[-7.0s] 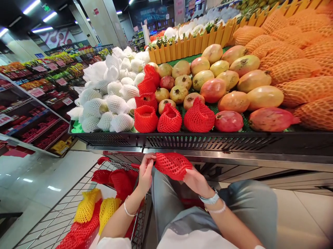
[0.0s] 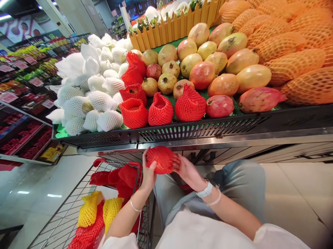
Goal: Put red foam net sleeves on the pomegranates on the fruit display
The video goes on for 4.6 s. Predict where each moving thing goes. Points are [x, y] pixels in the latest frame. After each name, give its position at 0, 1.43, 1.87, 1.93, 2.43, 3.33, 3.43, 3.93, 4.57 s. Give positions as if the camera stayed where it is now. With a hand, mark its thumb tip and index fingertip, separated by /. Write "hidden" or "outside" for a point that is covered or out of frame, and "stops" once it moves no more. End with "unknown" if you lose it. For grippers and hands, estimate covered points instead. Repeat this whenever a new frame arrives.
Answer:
red foam net sleeve: [162, 160] [169, 159] [176, 155] [175, 158] [166, 164] [170, 157] [171, 157] [169, 158] [134, 24]
pale pinkish pomegranate: [160, 160] [170, 159] [176, 156] [174, 159] [166, 164] [170, 158] [171, 157] [169, 159] [134, 25]
left hand: [156, 161]/[151, 150] [161, 159]/[168, 156] [174, 176]/[154, 148] [176, 181]/[151, 148] [166, 164]/[153, 151] [163, 163]/[162, 152] [164, 164]/[163, 152] [162, 161]/[166, 154] [155, 55]/[123, 26]
right hand: [177, 155]/[170, 156] [178, 168]/[168, 152] [182, 148]/[176, 146] [179, 150]/[170, 150] [171, 155]/[165, 156] [182, 150]/[177, 150] [184, 149]/[180, 149] [176, 158]/[170, 150] [179, 40]/[148, 20]

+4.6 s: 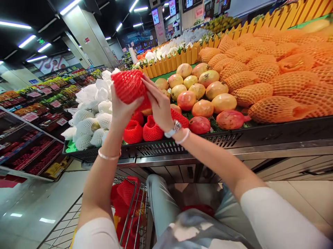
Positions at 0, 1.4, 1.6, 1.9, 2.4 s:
red foam net sleeve: [129, 86] [152, 113] stops
pale pinkish pomegranate: [129, 87] [152, 114] stops
left hand: [144, 96]/[125, 80] [152, 122]/[150, 108] [150, 122]/[149, 108] [152, 119]/[152, 109] [153, 121]/[150, 106]
right hand: [155, 91]/[138, 80] [162, 112]/[156, 104] stops

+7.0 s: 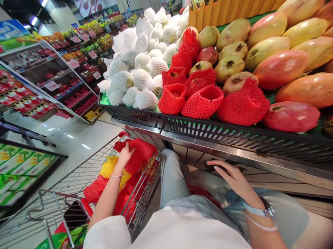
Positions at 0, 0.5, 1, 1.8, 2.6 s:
red foam net sleeve: hidden hidden hidden [187, 148] [193, 157]
left hand: [132, 148]/[130, 145] [146, 185]/[150, 177] [139, 171]/[142, 172] [175, 147]/[176, 140] [175, 148]/[174, 152]
right hand: [214, 166]/[207, 164] [214, 170]/[209, 167] [212, 169]/[206, 167] [213, 157]/[210, 153] [199, 165]/[196, 156]

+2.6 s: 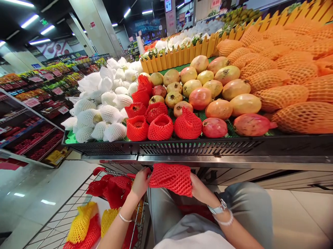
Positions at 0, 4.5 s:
left hand: [154, 174]/[154, 178] [175, 194]/[174, 193]
right hand: [177, 185]/[173, 176] [179, 198]/[169, 178]

